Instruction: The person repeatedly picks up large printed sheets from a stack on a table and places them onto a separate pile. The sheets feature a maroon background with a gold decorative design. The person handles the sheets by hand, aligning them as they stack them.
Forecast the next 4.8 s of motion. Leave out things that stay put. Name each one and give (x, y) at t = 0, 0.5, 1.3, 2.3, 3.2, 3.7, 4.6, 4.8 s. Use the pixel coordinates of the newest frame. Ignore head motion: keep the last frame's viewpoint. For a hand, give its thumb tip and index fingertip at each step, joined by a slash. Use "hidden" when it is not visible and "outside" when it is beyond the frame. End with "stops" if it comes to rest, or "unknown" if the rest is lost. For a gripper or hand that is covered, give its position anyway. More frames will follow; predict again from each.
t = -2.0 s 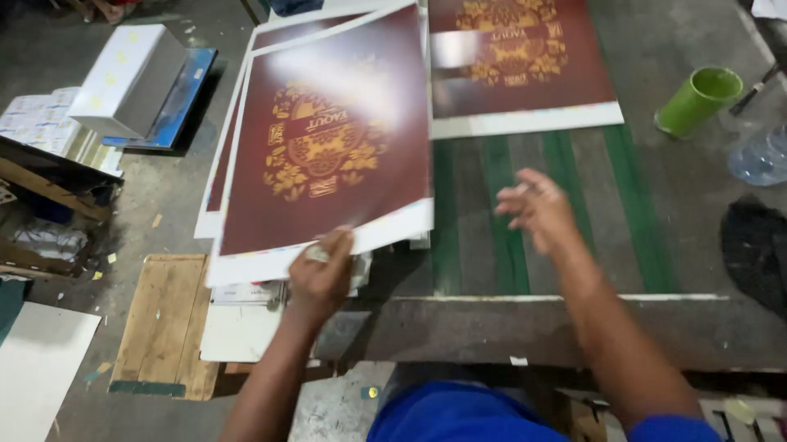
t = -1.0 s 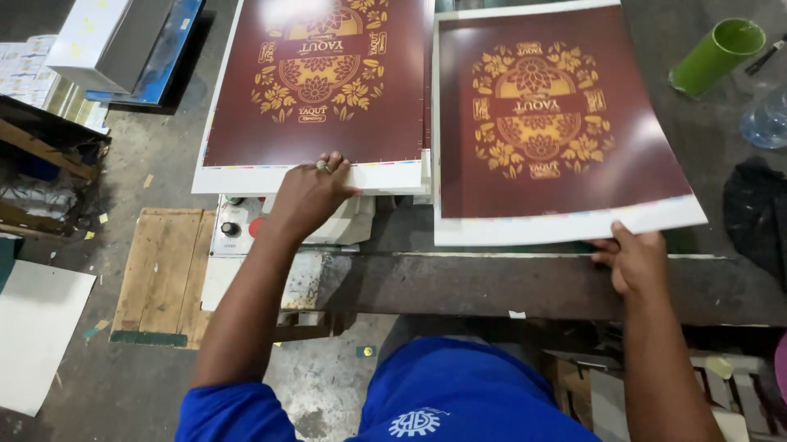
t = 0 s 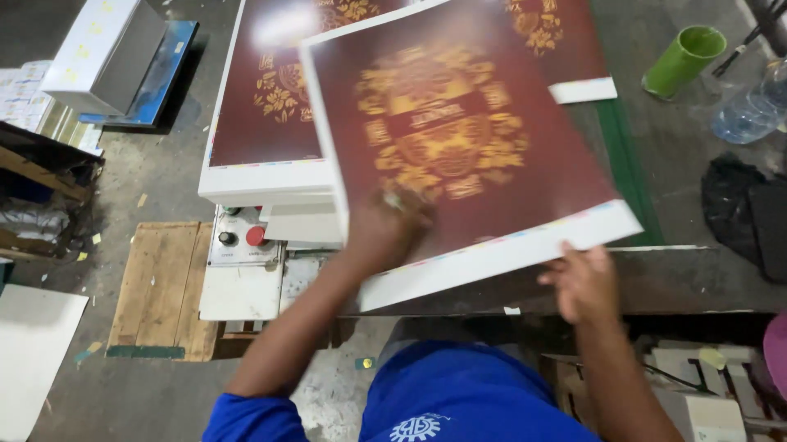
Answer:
maroon and gold printed sheet: (433, 123) (542, 150) (533, 56) (533, 56) hidden hidden hidden hidden
maroon and gold printed sheet: (280, 68) (280, 68) (325, 64) (320, 69) (546, 116) (516, 42) stops
maroon and gold printed sheet: hidden hidden hidden hidden (318, 72) (314, 78) (530, 150) (543, 165)
left hand: (424, 220)/(415, 203) (338, 182)/(329, 153) (312, 156)/(310, 162) (359, 157)/(359, 149) (315, 181)/(314, 181) (317, 206)/(317, 190) (353, 189)/(330, 140) (345, 194)/(329, 144)
right hand: (566, 244)/(567, 231) (665, 294)/(666, 284) (602, 195)/(598, 181) (508, 217)/(504, 195) (628, 240)/(632, 228) (581, 150)/(575, 148) (652, 284)/(655, 275) (660, 299)/(665, 291)

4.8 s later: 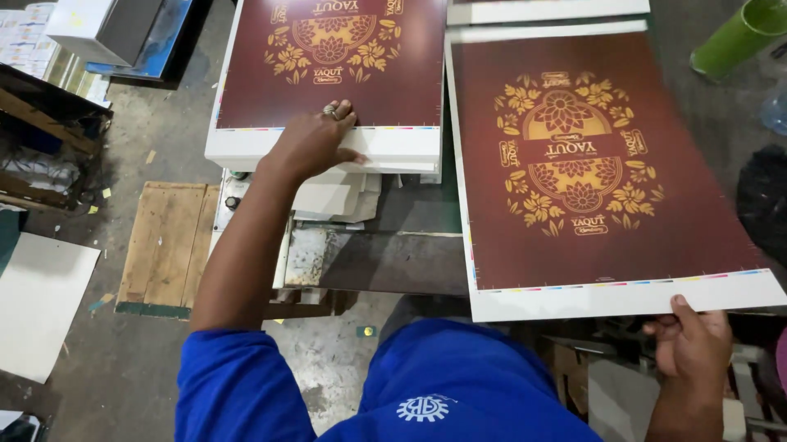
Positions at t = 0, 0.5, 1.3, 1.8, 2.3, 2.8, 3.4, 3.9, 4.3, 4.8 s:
maroon and gold printed sheet: (572, 150) (557, 91) (583, 16) (583, 16) hidden hidden hidden hidden hidden hidden
maroon and gold printed sheet: (332, 27) (340, 21) (433, 108) (572, 143) (570, 120) outside stops
maroon and gold printed sheet: hidden hidden (341, 21) (341, 21) (341, 21) (353, 26) (370, 19) (359, 13) outside (557, 20)
left hand: (363, 167)/(350, 113) (343, 119)/(341, 115) (463, 237)/(456, 207) (364, 154)/(354, 118) (362, 151)/(346, 118) (350, 147)/(349, 138) (357, 138)/(348, 140) (351, 128)/(340, 132) (387, 130)/(390, 118) (421, 162)/(407, 134)
right hand: (677, 297)/(682, 290) (621, 207)/(629, 195) (539, 246)/(533, 230) (687, 300)/(684, 292) (649, 261)/(651, 249) (620, 242)/(629, 222) (557, 254)/(552, 232) (533, 246)/(526, 227) (498, 188)/(491, 168) (608, 209)/(616, 200)

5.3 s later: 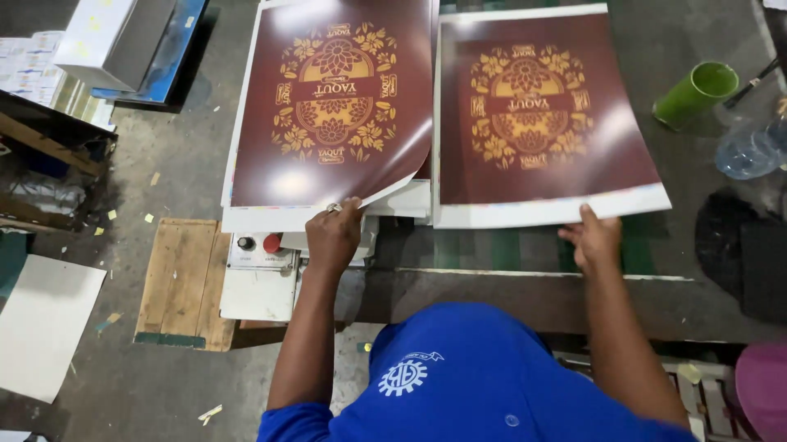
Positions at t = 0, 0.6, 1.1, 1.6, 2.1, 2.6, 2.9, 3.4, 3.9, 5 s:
maroon and gold printed sheet: (529, 106) outside outside outside hidden hidden hidden hidden hidden hidden
maroon and gold printed sheet: (334, 92) (343, 62) (472, 102) (532, 160) (531, 72) outside outside outside hidden hidden
maroon and gold printed sheet: hidden hidden (328, 74) (328, 74) (335, 60) (333, 60) (335, 48) (485, 100) (533, 135) (549, 21)
maroon and gold printed sheet: hidden hidden hidden hidden hidden hidden hidden (317, 70) (332, 80) (426, 118)
left hand: (359, 209)/(356, 200) (370, 207)/(373, 188) (415, 209)/(399, 184) (377, 223)/(366, 196) (354, 192)/(359, 178) (354, 181)/(353, 181) (368, 164)/(368, 162) (408, 216)/(380, 168) (347, 210)/(351, 201) (432, 231)/(431, 213)
right hand: (583, 206)/(584, 200) (510, 180)/(507, 168) (565, 236)/(571, 224) (614, 296)/(619, 285) (598, 182)/(601, 176) (558, 205)/(556, 193) (509, 201)/(503, 186) (582, 228)/(590, 214) (608, 256)/(612, 246) (548, 232)/(543, 224)

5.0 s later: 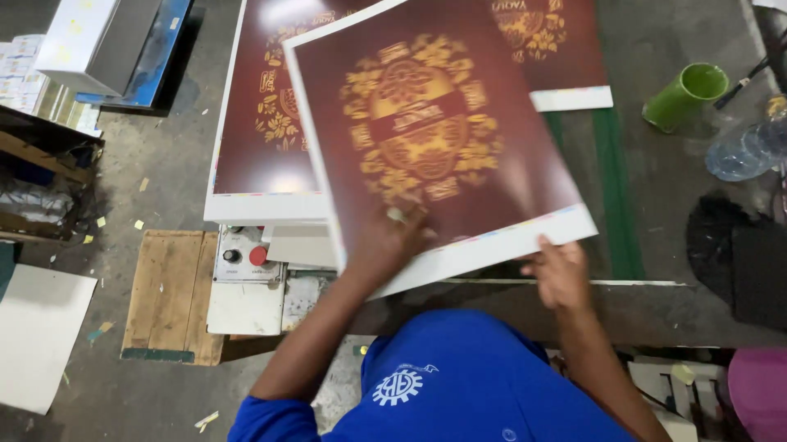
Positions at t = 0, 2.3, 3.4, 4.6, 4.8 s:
maroon and gold printed sheet: (271, 92) (516, 200) (548, 75) (548, 75) hidden
maroon and gold printed sheet: hidden (364, 95) (403, 104) (549, 164) (545, 160)
left hand: (426, 237)/(425, 219) (417, 185)/(401, 148) (416, 220)/(414, 207) (368, 171)/(366, 163) (359, 165)/(360, 162)
right hand: (542, 237)/(538, 229) (584, 260)/(581, 240) (578, 244)/(578, 232) (630, 295)/(637, 286) (616, 286)/(622, 277)

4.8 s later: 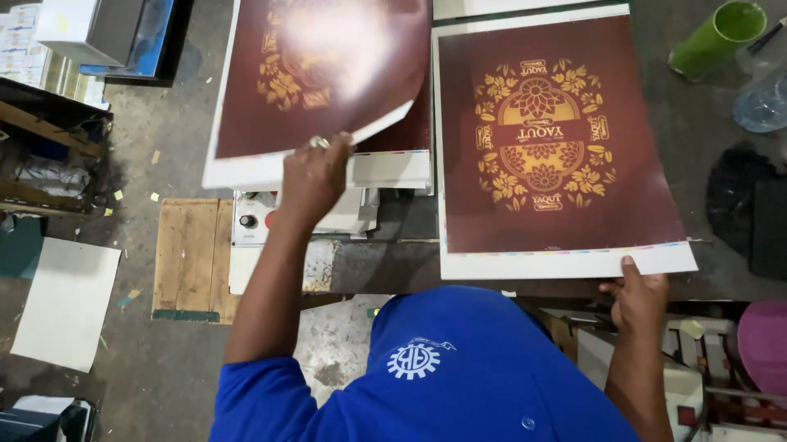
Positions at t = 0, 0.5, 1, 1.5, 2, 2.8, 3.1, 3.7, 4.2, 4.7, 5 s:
maroon and gold printed sheet: (541, 135) (623, 70) (623, 70) (623, 70) hidden hidden hidden hidden hidden hidden hidden
maroon and gold printed sheet: (326, 49) (358, 82) (464, 132) (555, 133) (569, 143) (558, 57) (558, 57) (558, 57) (558, 57) hidden hidden
maroon and gold printed sheet: hidden hidden (336, 49) (336, 49) (358, 47) (394, 120) (408, 127) (543, 132) (562, 140) (545, 96) (559, 52)
maroon and gold printed sheet: hidden hidden hidden hidden hidden hidden (262, 84) (262, 84) (342, 59) (339, 83) (369, 104)
left hand: (348, 146)/(349, 143) (390, 199)/(388, 184) (484, 234)/(481, 217) (376, 189)/(361, 149) (345, 153)/(348, 151) (425, 221)/(421, 208) (490, 249)/(484, 232) (380, 187)/(371, 153) (358, 165)/(359, 163) (375, 189)/(373, 178) (448, 231)/(444, 219)
right hand: (626, 258)/(633, 248) (596, 234)/(596, 224) (531, 228)/(525, 220) (634, 259)/(637, 250) (640, 273)/(643, 266) (557, 233)/(556, 219) (507, 235)/(498, 228) (629, 263)/(632, 254) (637, 273)/(639, 264) (606, 217)/(605, 212) (528, 238)/(521, 223)

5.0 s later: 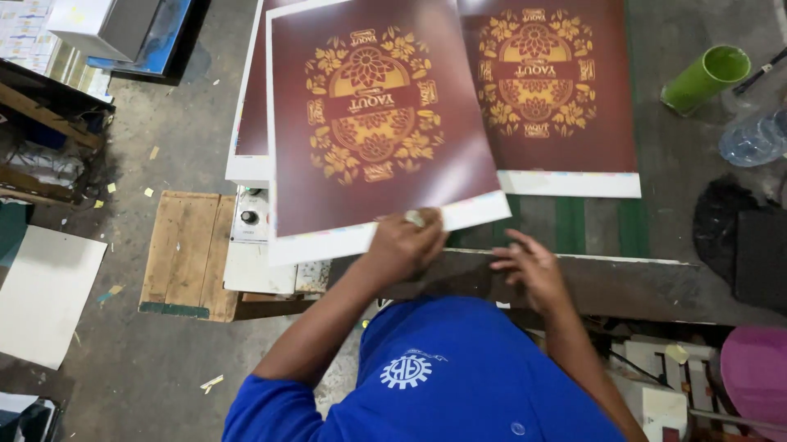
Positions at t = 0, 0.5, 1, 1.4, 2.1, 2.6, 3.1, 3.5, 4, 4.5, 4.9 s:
maroon and gold printed sheet: (371, 104) (451, 124) (534, 143) (537, 152) (542, 144) (536, 102) outside outside outside hidden hidden
maroon and gold printed sheet: hidden (293, 64) (293, 64) (329, 54) (330, 71) (331, 69) (341, 65) (356, 54) (509, 53) (544, 62) (524, 13)
left hand: (441, 233)/(437, 221) (421, 198)/(418, 184) (383, 196)/(375, 160) (355, 153)/(357, 148) (367, 176)/(366, 165) (367, 177)/(367, 165) (380, 197)/(382, 178) (417, 181)/(419, 160) (438, 185)/(429, 150) (394, 188)/(390, 160) (383, 163)/(385, 156)
right hand: (517, 247)/(511, 232) (558, 250)/(555, 242) (615, 278)/(615, 270) (615, 283)/(614, 277) (619, 276)/(619, 268) (602, 220)/(602, 213) (581, 73)/(578, 70) (522, 119)/(518, 116) (593, 178)/(596, 169) (612, 171)/(614, 164) (594, 99)/(592, 97)

